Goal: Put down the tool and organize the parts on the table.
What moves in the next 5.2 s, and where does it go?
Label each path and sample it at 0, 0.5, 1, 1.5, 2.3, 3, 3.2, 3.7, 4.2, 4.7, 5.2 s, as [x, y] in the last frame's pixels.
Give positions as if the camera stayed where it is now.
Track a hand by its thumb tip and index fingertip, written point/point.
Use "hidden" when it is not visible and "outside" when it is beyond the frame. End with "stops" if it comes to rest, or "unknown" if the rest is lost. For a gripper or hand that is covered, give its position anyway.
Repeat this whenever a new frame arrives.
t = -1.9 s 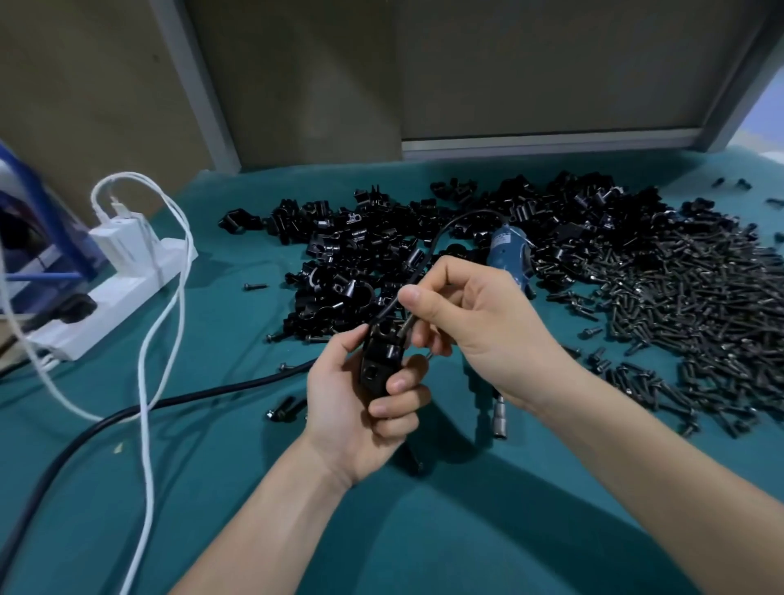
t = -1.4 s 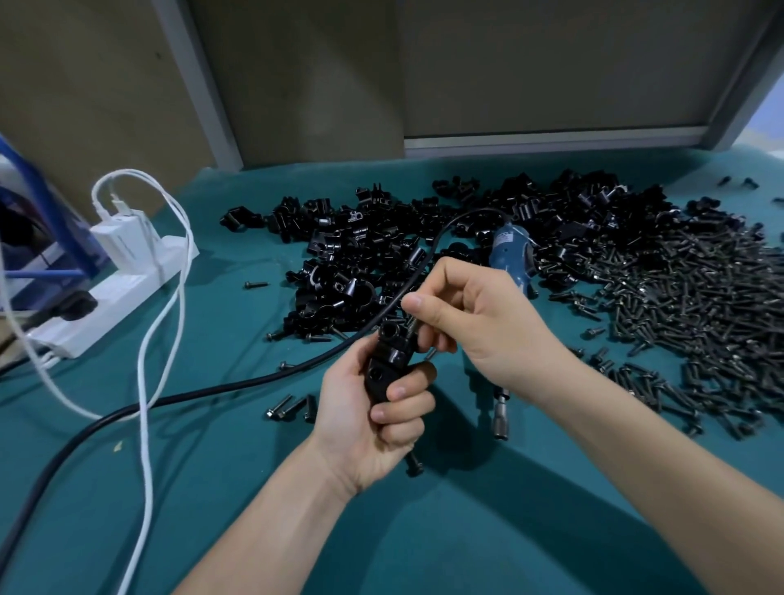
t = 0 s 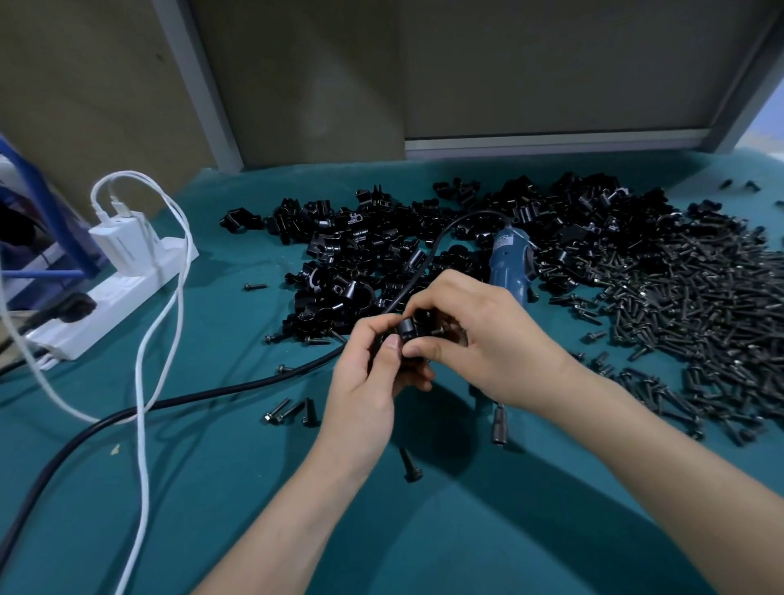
blue electric screwdriver: [510, 276] [510, 276] [510, 276] [510, 276] [506, 308] [533, 219] [530, 238] [517, 248] [508, 248] [509, 247] [523, 246]
black metal clamp: [404, 337] [404, 340] [397, 343] [393, 345] [400, 335] [392, 353] [385, 353] [387, 358] [378, 355] [378, 354] [390, 362]
left hand: [395, 332]/[413, 323] [433, 340]/[423, 309] [424, 347]/[417, 317] [421, 343]/[413, 323] [413, 338]/[414, 338] [421, 360]/[415, 338] [418, 353]/[410, 338] [419, 362]/[413, 353] [409, 355]/[392, 367] [407, 354]/[385, 371] [421, 361]/[394, 380]
right hand: [400, 342]/[399, 313] [438, 327]/[435, 316] [413, 310]/[444, 340] [427, 330]/[429, 323] [479, 271]/[513, 288] [546, 158]/[542, 167] [535, 184]/[541, 203] [512, 202]/[520, 219] [505, 203]/[511, 221] [507, 199]/[513, 221] [534, 194]/[520, 209]

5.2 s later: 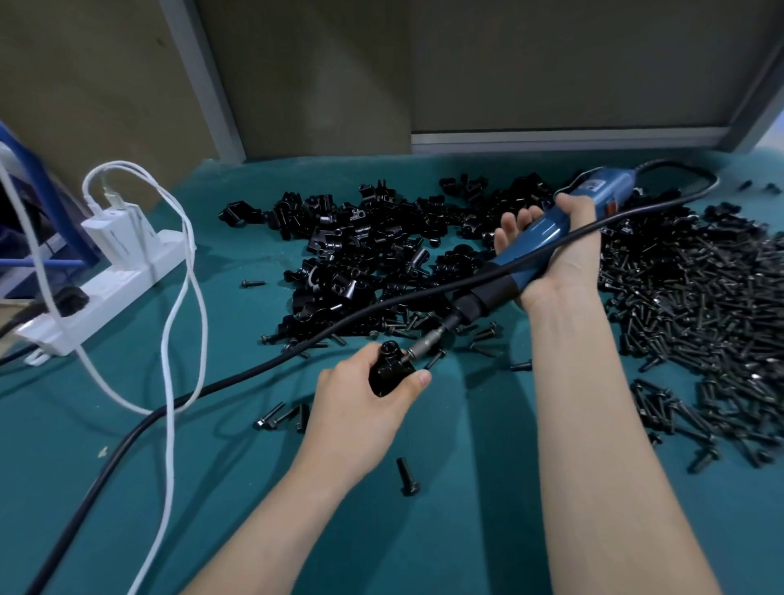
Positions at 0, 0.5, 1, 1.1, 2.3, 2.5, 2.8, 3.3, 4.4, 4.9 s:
blue electric screwdriver: [533, 249] [537, 239] [539, 240] [540, 238] [538, 250] [537, 251] [533, 252] [529, 251] [545, 258] [504, 291]
left hand: [422, 368]/[393, 386] [416, 365]/[391, 374] [420, 367]/[401, 376] [419, 368]/[407, 374] [426, 372]/[414, 363] [421, 371]/[413, 351] [415, 368]/[413, 336] [413, 370]/[409, 327] [414, 358]/[404, 367] [430, 365]/[442, 365]
right hand: [546, 194]/[531, 209] [556, 179]/[538, 202] [566, 179]/[540, 195] [568, 178]/[538, 193] [571, 185]/[546, 209] [567, 188]/[544, 213] [558, 187]/[539, 215] [551, 186]/[535, 217] [572, 193]/[549, 226] [495, 248]/[519, 260]

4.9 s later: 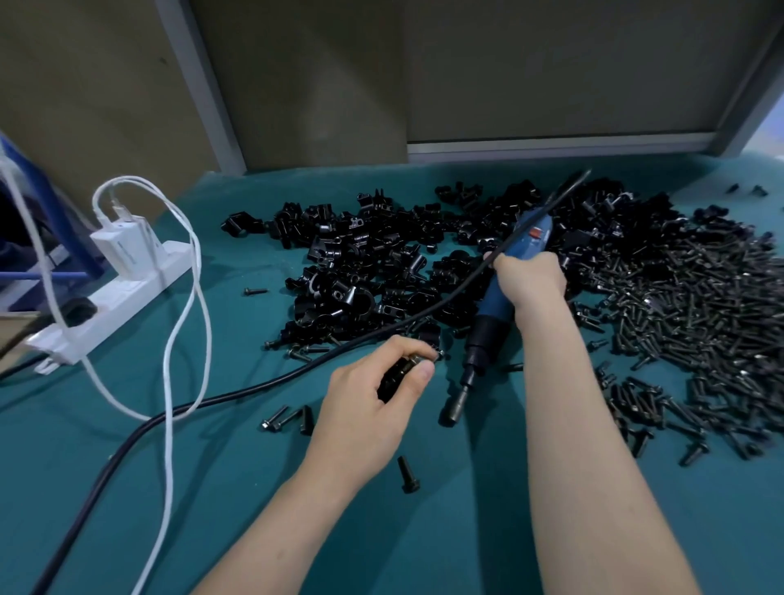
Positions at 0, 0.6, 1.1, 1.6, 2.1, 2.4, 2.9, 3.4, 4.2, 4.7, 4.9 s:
blue electric screwdriver: [500, 294] [511, 312] [511, 312] [511, 312] [511, 312] [511, 312] [511, 312] [511, 312] [513, 309] [535, 262] [527, 284]
black metal clamp: [398, 374] [389, 373] [396, 370] [402, 371] [411, 378] [431, 381] [424, 384] [427, 384] [406, 374] [389, 366] [380, 365]
dark hex bolt: hidden hidden hidden hidden hidden [527, 367] [485, 373] [446, 379] [426, 359] [408, 353] [400, 356]
left hand: [428, 366]/[439, 365] [415, 372]/[408, 326] [426, 362]/[425, 354] [428, 374]/[429, 350] [442, 384]/[444, 362] [467, 388]/[463, 356] [456, 390]/[468, 367] [445, 394]/[457, 371] [442, 374]/[445, 360] [418, 367]/[416, 360] [411, 367]/[412, 348]
right hand: [490, 253]/[514, 264] [392, 360]/[407, 369] [526, 356]/[542, 353] [635, 303]/[628, 302] [616, 319]/[614, 316] [517, 328]/[519, 318] [443, 375]/[442, 368] [450, 376]/[448, 373] [484, 286]/[510, 292] [542, 203]/[514, 212] [549, 226]/[522, 242]

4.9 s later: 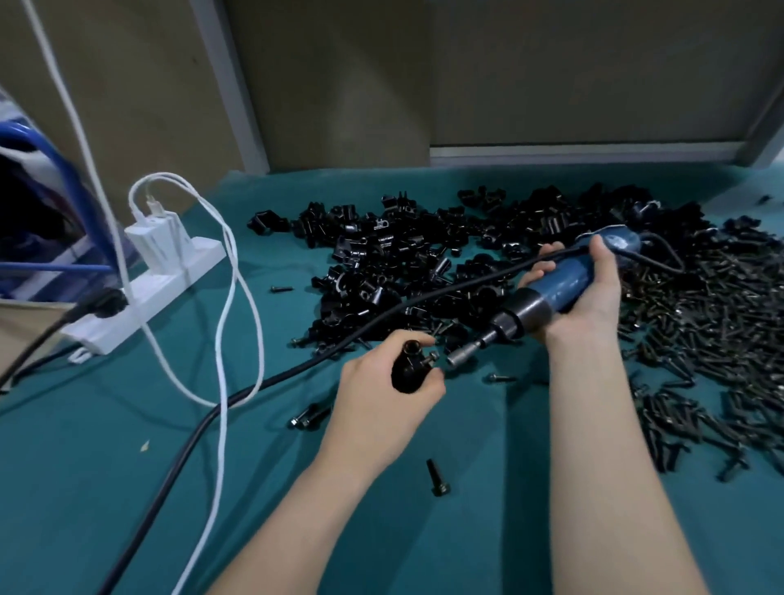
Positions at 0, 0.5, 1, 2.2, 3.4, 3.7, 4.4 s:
blue electric screwdriver: [557, 290] [542, 292] [541, 290] [540, 290] [541, 293] [549, 291] [532, 291]
black metal clamp: [410, 367] [403, 367] [399, 364] [400, 367] [407, 367] [409, 369] [381, 363]
dark hex bolt: [430, 358] hidden hidden hidden hidden hidden [409, 357]
left hand: [441, 369]/[443, 350] [427, 373]/[435, 364] [437, 372]/[434, 363] [433, 373]/[432, 369] [435, 378]/[438, 361] [445, 392]/[441, 373] [382, 319]/[397, 327]
right hand: [582, 232]/[553, 247] [556, 239]/[547, 253] [557, 245]/[559, 251] [557, 235]/[561, 251] [561, 244]/[557, 247] [587, 238]/[569, 234] [535, 256]/[539, 261]

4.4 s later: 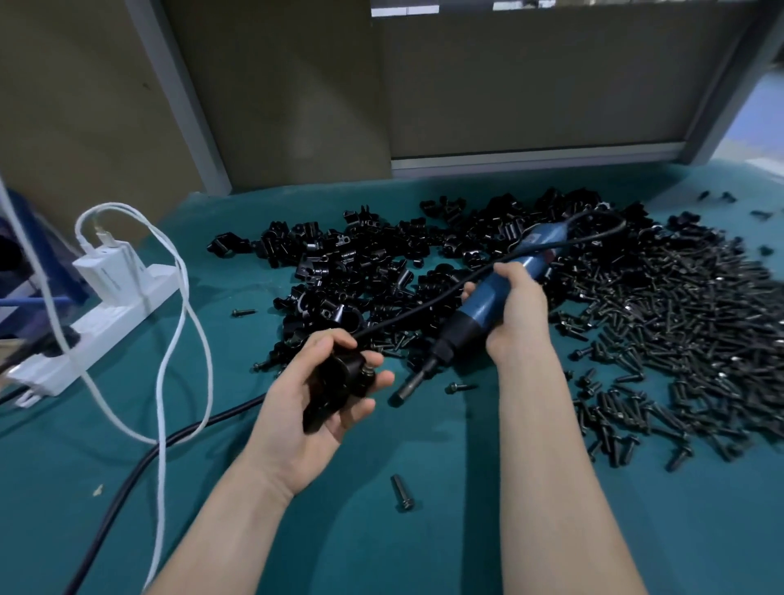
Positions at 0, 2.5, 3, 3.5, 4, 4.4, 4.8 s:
blue electric screwdriver: [490, 298] [516, 297] stops
black metal clamp: [337, 384] hidden outside outside outside outside outside

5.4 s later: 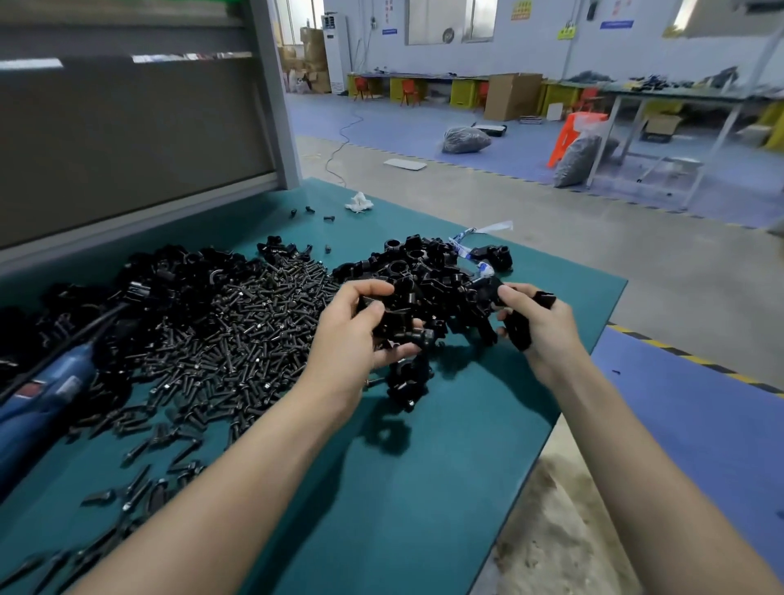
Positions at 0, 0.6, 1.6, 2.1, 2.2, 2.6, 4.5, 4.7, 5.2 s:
black metal clamp: [521, 326] [484, 354] [267, 446] [238, 536] [247, 537] [237, 512] hidden hidden hidden
black metal clamp: [485, 301] [444, 318] [297, 398] [247, 422] [230, 438] [226, 445] hidden hidden hidden
left hand: [374, 304]/[395, 291] [414, 379]/[435, 350] [292, 443]/[255, 395] [258, 448]/[240, 410] [275, 464]/[261, 407] [214, 433]/[250, 416] unknown
right hand: [497, 291]/[497, 293] [470, 309]/[466, 297] [272, 383]/[229, 382] [260, 406]/[218, 425] [257, 410]/[213, 410] [468, 315]/[482, 290] unknown

